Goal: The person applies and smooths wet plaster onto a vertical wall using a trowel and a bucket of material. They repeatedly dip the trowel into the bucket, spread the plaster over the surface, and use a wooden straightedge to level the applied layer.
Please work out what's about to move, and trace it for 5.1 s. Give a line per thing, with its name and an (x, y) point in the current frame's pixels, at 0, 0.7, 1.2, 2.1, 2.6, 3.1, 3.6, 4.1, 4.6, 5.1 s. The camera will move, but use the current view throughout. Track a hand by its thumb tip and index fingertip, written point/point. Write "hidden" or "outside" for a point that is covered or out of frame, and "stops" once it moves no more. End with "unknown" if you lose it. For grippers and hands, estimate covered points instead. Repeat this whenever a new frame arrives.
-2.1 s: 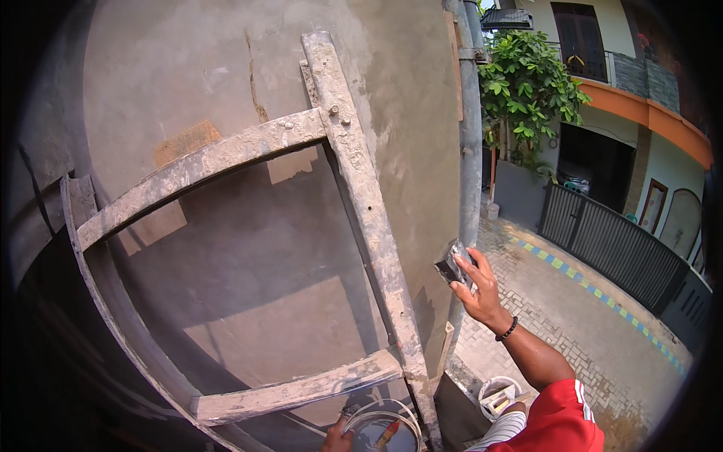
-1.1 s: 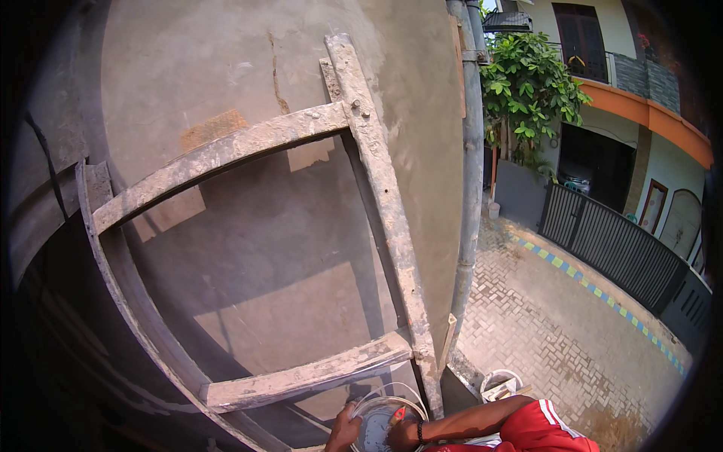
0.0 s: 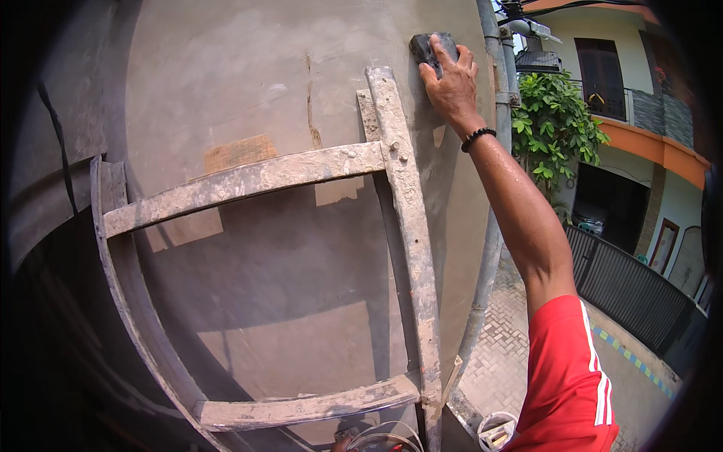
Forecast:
dark rectangular sponge float: (433, 51) (415, 76) (458, 81) (445, 95) (432, 102) (459, 112) (476, 94) (430, 168) (429, 153) (446, 85)
right hand: (419, 72)/(429, 38) (415, 101)/(411, 68) (440, 95)/(446, 62) (437, 114)/(436, 80) (423, 122)/(427, 87) (455, 133)/(452, 100) (466, 110)/(475, 79) (426, 193)/(420, 165) (432, 182)/(420, 151) (445, 107)/(440, 74)

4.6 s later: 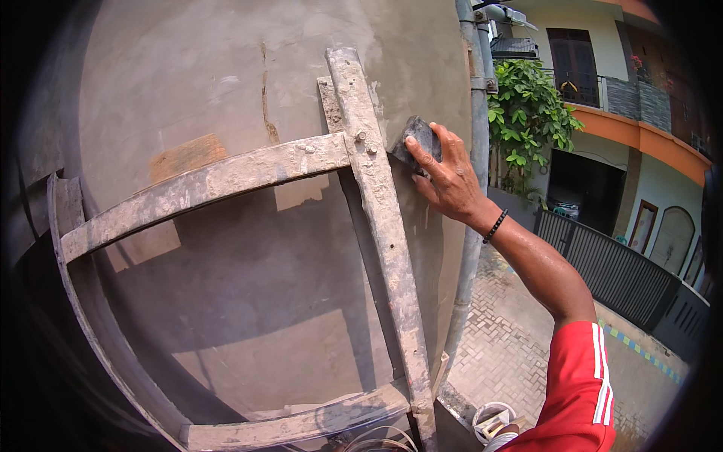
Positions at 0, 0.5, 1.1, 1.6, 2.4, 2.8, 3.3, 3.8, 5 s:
dark rectangular sponge float: (416, 144) (433, 70) (414, 29) (496, 298) (473, 357) (457, 391) (405, 8) (424, 32) (446, 28)
right hand: (419, 176)/(406, 141) (432, 94)/(426, 58) (410, 53)/(412, 14) (498, 321)/(495, 285) outside (470, 387)/(448, 369) (394, 32)/outside (414, 52)/(408, 18) (446, 53)/(453, 21)

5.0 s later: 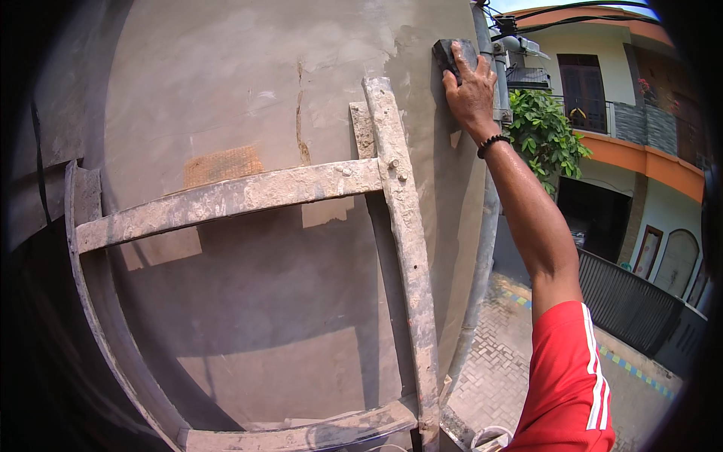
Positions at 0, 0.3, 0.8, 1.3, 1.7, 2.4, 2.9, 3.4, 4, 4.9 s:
dark rectangular sponge float: (454, 59) (482, 89) (433, 143) (435, 237) (447, 239) (417, 329) outside hidden hidden (409, 344)
right hand: (454, 84)/(461, 53) (469, 115)/(473, 82) (438, 170)/(440, 137) (439, 245)/(430, 221) (444, 252)/(441, 229) (418, 346)/(415, 328) outside outside outside (400, 357)/(424, 338)

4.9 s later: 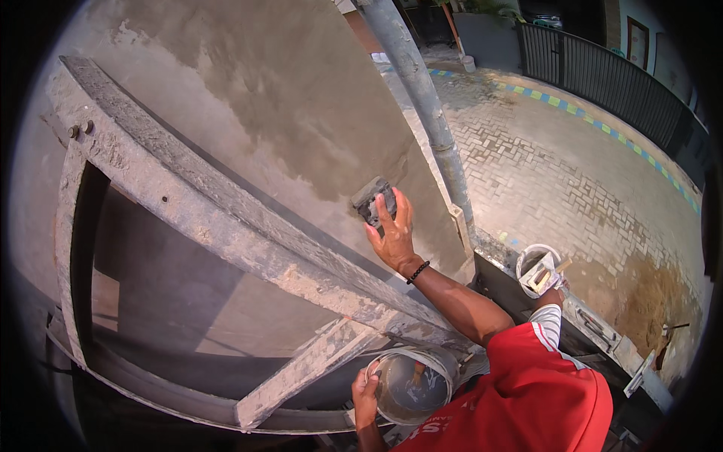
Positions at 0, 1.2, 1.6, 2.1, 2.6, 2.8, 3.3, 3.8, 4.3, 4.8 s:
dark rectangular sponge float: (375, 202) (368, 169) (381, 147) (374, 202) (376, 223) (410, 143) (388, 168) (377, 210) hidden hidden
right hand: (375, 221)/(385, 189) (361, 194)/(375, 157) (370, 177)/(388, 138) (367, 219)/(380, 183) (377, 234)/(385, 201) (387, 181)/(409, 148) (379, 200)/(391, 165) (381, 229)/(380, 206) (437, 227)/(435, 209) (498, 293)/(494, 275)

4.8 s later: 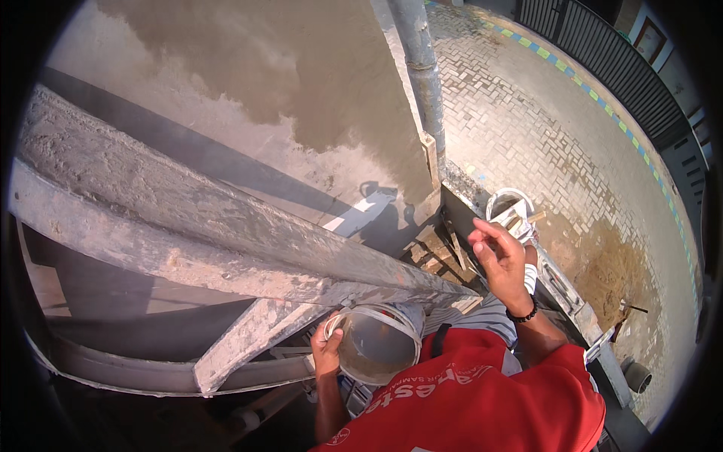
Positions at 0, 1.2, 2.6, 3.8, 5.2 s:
small white water bucket with an orange-handled brush inside: (378, 342) (370, 352) outside (560, 321) (507, 355)
left hand: (340, 330)/(336, 316) (292, 368)/(274, 344) (255, 294)/(254, 287) (216, 295)/(220, 314) (191, 291)/(184, 276)
right hand: (476, 248)/(472, 226) (341, 376)/(323, 363) unknown

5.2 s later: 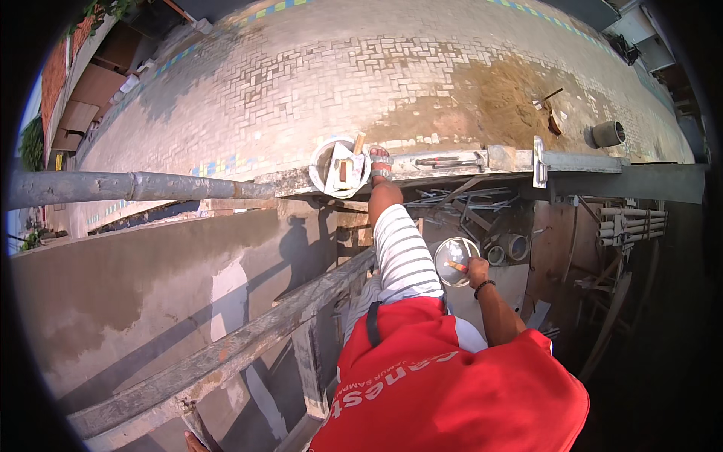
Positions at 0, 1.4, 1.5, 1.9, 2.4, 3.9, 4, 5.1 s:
small white water bucket with an orange-handled brush inside: (456, 261) (476, 251) (480, 245) (503, 196) (516, 172) (522, 157) (521, 157) hidden
left hand: (199, 441)/(189, 436) (194, 432)/(183, 431) (189, 428)/(179, 426) (167, 384)/(160, 386) (159, 363)/(155, 370) outside outside (178, 416)/(190, 417)
right hand: (468, 257)/(465, 257) (499, 242)/(500, 235) (504, 240)/(505, 232) (530, 203)/(530, 198) (544, 174)/(545, 171) (504, 124)/(510, 131) (497, 118)/(504, 126) (216, 375)/(177, 336)

